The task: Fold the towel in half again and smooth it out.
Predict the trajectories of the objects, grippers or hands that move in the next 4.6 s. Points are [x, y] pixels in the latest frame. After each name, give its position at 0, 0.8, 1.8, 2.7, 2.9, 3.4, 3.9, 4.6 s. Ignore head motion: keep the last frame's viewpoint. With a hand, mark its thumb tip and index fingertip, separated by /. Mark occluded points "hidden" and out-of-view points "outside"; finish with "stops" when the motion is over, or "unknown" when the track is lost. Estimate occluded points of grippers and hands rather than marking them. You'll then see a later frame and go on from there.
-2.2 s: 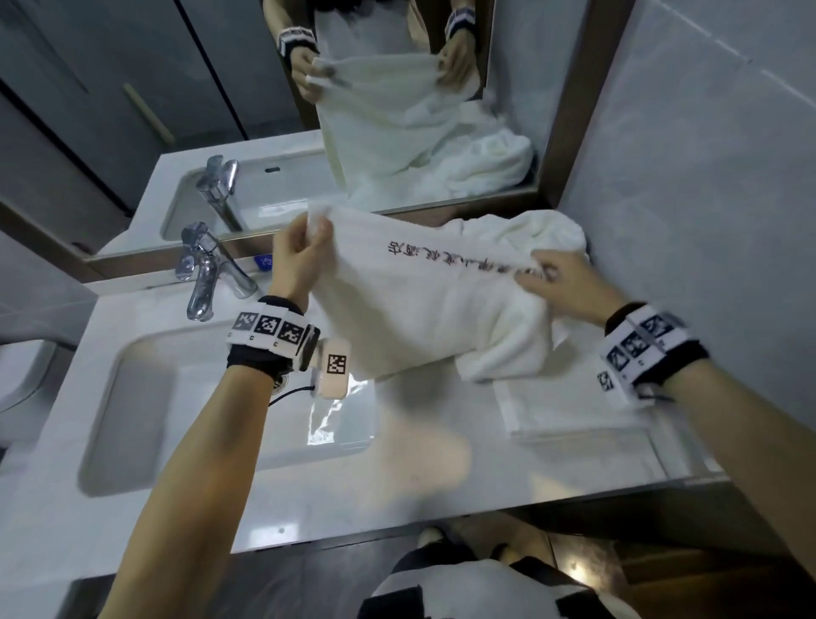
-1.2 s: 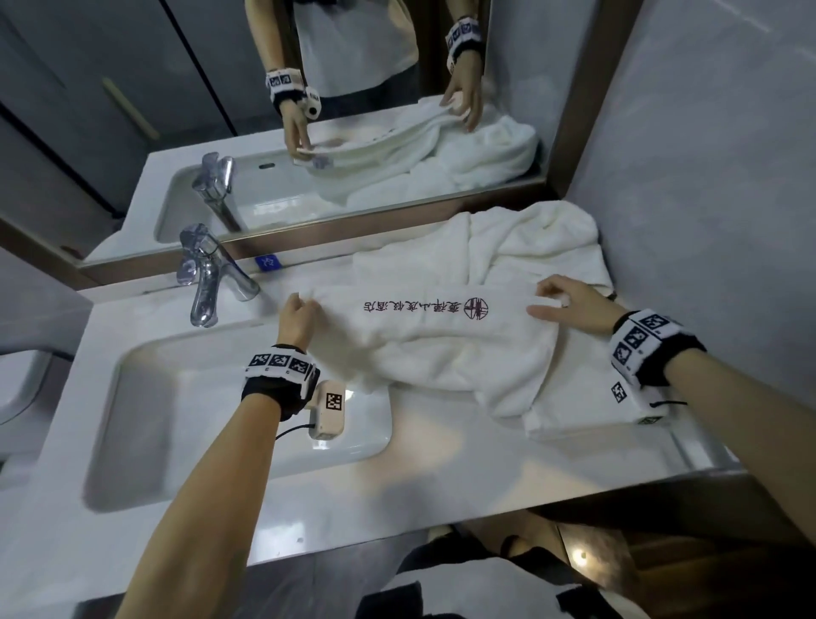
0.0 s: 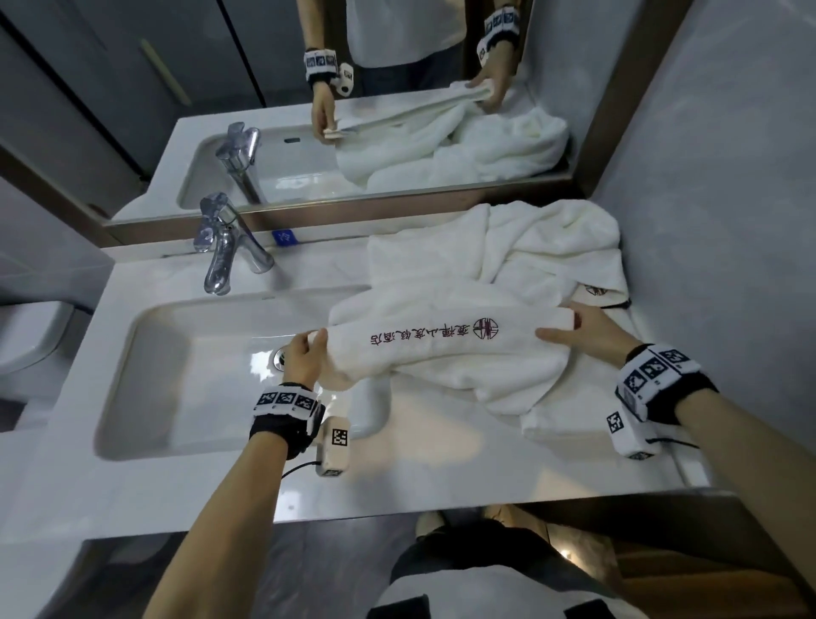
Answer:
white towel with red lettering: [449, 350] [502, 218] [492, 302] [495, 303] [492, 306] [499, 317] stops
left hand: [322, 332]/[323, 335] [261, 134]/[260, 143] [375, 268]/[351, 272] [370, 309]/[378, 330] [372, 335]/[376, 347] [383, 334]/[380, 350] [389, 373]/[375, 382] [386, 314]/[369, 309]
right hand: [535, 331]/[541, 317] [732, 53]/[726, 89] [580, 221]/[587, 221] [607, 273]/[607, 295] [599, 313]/[605, 323] [606, 314]/[607, 322] [637, 363]/[633, 381] [580, 220]/[584, 225]

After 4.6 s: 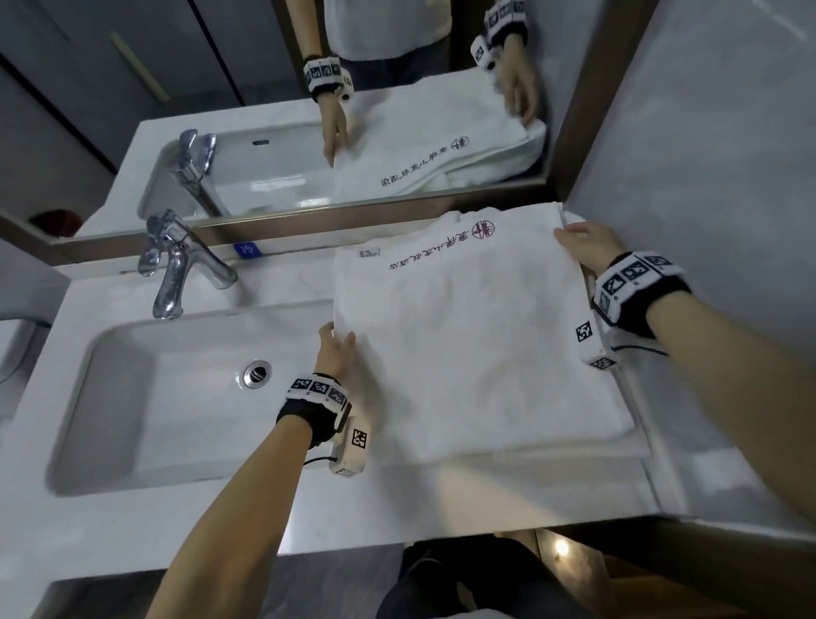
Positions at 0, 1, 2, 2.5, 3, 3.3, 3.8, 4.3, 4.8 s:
white towel with red lettering: [469, 337] [470, 332] [474, 331] [468, 336] [468, 337] [471, 339] [467, 329] [470, 334] [460, 294]
left hand: [351, 333]/[335, 326] [356, 324]/[346, 337] [420, 315]/[415, 286] [403, 257]/[402, 244] [390, 247]/[387, 250] [370, 263]/[365, 246] [363, 390]/[340, 385] [321, 448]/[349, 423] [308, 323]/[309, 326]
right hand: [552, 230]/[558, 233] [560, 256]/[571, 248] [589, 371]/[599, 374] [588, 373]/[600, 381] [588, 373]/[598, 376] [593, 378]/[600, 377] [613, 408]/[618, 389] [604, 419]/[598, 399] [593, 274]/[594, 284]

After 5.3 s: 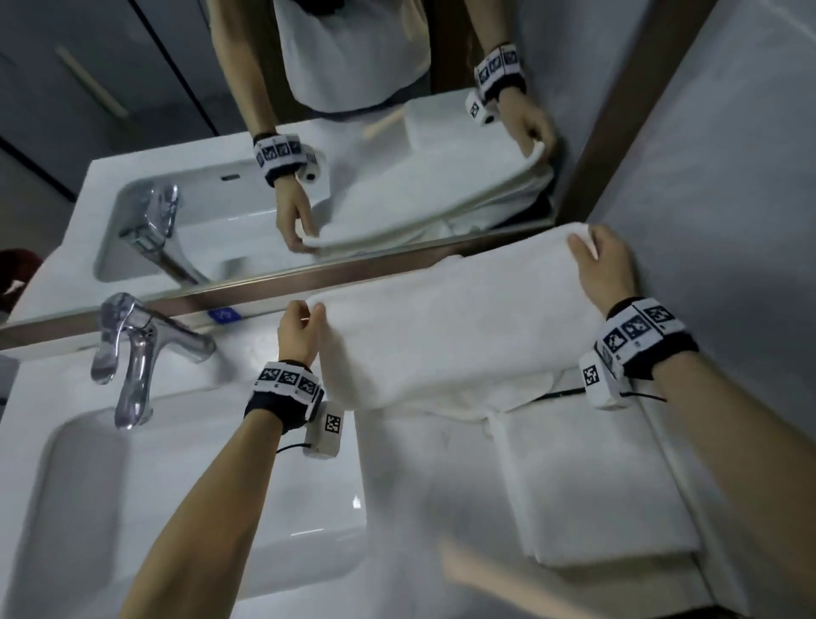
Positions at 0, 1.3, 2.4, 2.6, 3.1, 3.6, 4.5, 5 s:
white towel with red lettering: [453, 325] [481, 418] [502, 496] [498, 496] [492, 492] [491, 484] [497, 490] [497, 491]
left hand: [318, 306]/[315, 318] [322, 426]/[315, 433] [340, 582]/[365, 562] [357, 596]/[377, 565] [460, 475]/[444, 428] [425, 502]/[380, 450] [368, 532]/[351, 536] [347, 517]/[349, 533]
right hand: [572, 237]/[574, 247] [596, 296]/[590, 311] [699, 544]/[659, 523] [690, 542]/[655, 520] [495, 475]/[492, 423] [560, 477]/[567, 420] [625, 498]/[633, 481] [647, 474]/[635, 473]

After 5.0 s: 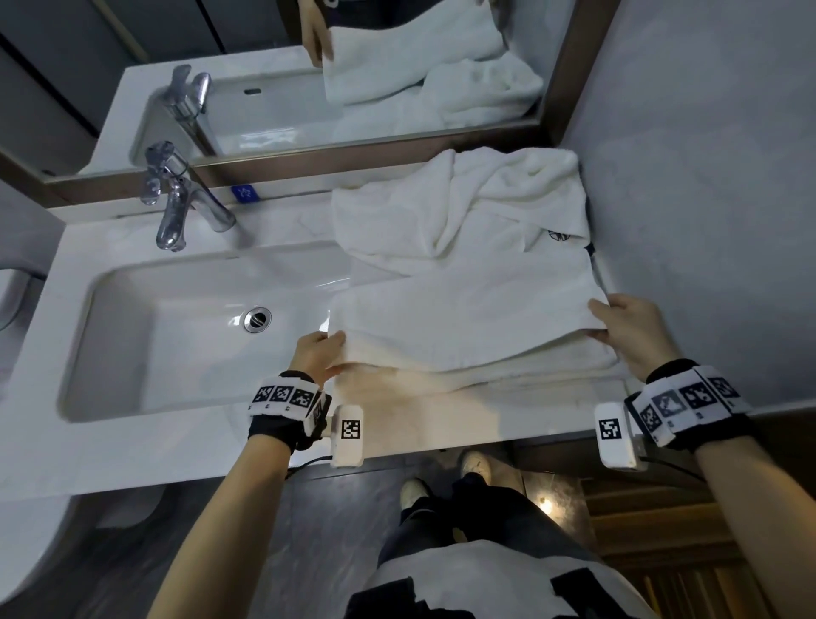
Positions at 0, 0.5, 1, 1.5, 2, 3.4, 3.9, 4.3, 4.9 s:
white towel with red lettering: [467, 316] [470, 325] [467, 322] [466, 330] [470, 323] [470, 318] [388, 327] [395, 331] [399, 336]
left hand: [342, 335]/[343, 343] [352, 357]/[342, 359] [360, 345]/[344, 338] [365, 361]/[329, 338] [454, 326]/[446, 290] [479, 368]/[456, 289] [341, 345]/[345, 348] [333, 345]/[348, 347] [388, 321]/[375, 289]
right hand: [590, 305]/[582, 310] [591, 325]/[607, 343] [572, 320]/[574, 316] [581, 334]/[615, 317] [477, 320]/[475, 281] [488, 299]/[491, 261] [362, 331]/[381, 281] [337, 365]/[360, 313] [407, 329]/[420, 291]

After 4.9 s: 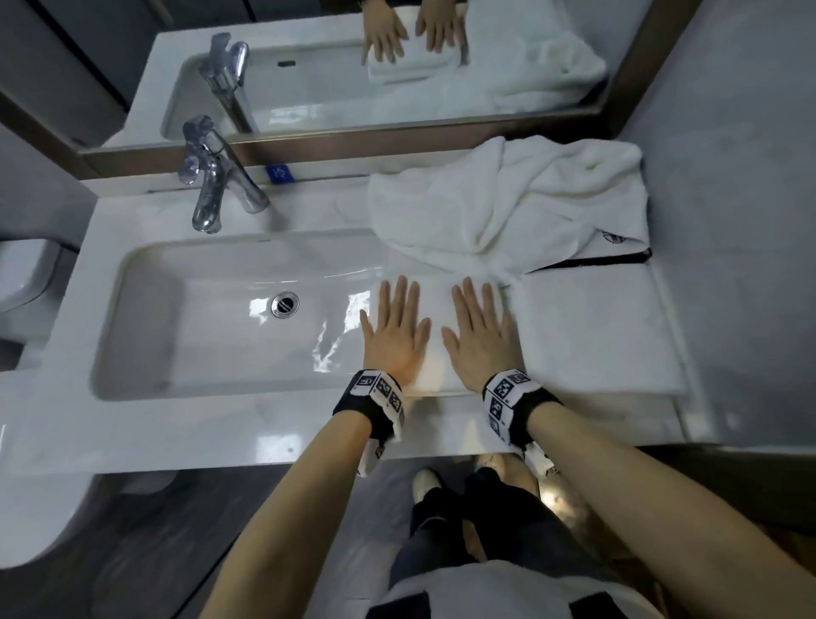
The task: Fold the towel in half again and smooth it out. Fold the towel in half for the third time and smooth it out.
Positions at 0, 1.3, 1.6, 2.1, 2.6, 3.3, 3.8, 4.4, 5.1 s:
white towel with red lettering: [441, 337] [617, 318] [611, 327] stops
white towel with red lettering: [510, 207] [510, 207] [510, 207] [510, 207] [507, 191] [539, 150] [496, 214] [478, 232] [499, 199]
left hand: [426, 319]/[414, 284] [564, 311]/[527, 291] [601, 310]/[588, 266] [580, 288]/[577, 256] [578, 243]/[561, 216] [424, 142]/[422, 137] [406, 207]/[400, 233] [407, 302]/[377, 284] [338, 256]/[334, 247]
right hand: [446, 328]/[461, 289] [680, 313]/[691, 271] [627, 298]/[643, 260] [621, 292]/[635, 258] [614, 235]/[632, 203] [670, 112]/[672, 119] [623, 148]/[623, 152] [541, 200]/[520, 199] [655, 39]/[642, 56]

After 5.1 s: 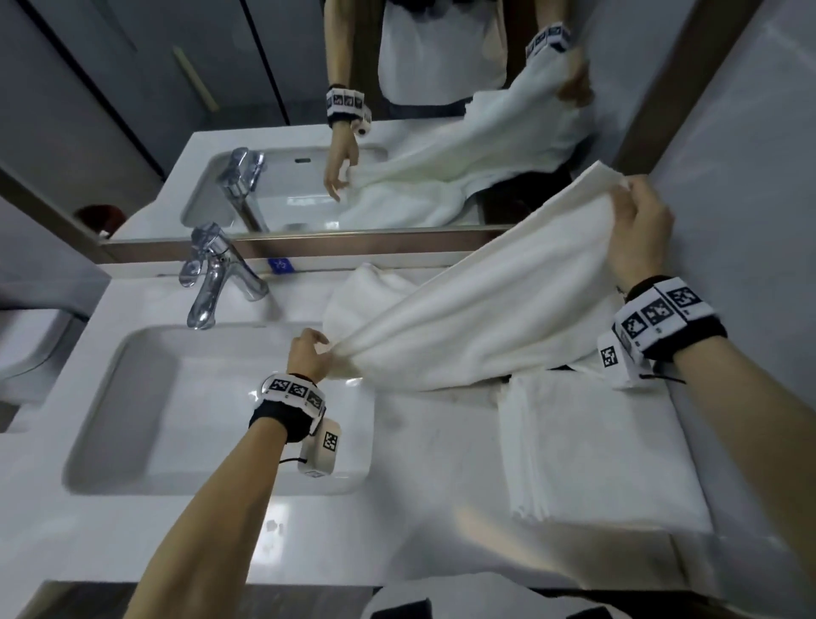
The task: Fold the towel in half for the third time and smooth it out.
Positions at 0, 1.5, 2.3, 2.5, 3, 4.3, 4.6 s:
white towel with red lettering: [485, 306] [458, 351] [440, 348] [438, 347] [442, 356] [454, 368] [433, 356]
left hand: [326, 352]/[323, 342] [372, 336]/[366, 298] [343, 282]/[322, 304] [378, 278]/[369, 283] [376, 337]/[362, 307] [408, 328]/[415, 344] [364, 283]/[369, 296]
right hand: [619, 189]/[611, 199] [452, 321]/[452, 318] [436, 352]/[442, 344] [422, 320]/[428, 317] [418, 331]/[424, 330] [409, 315]/[419, 327] [408, 315]/[408, 320]

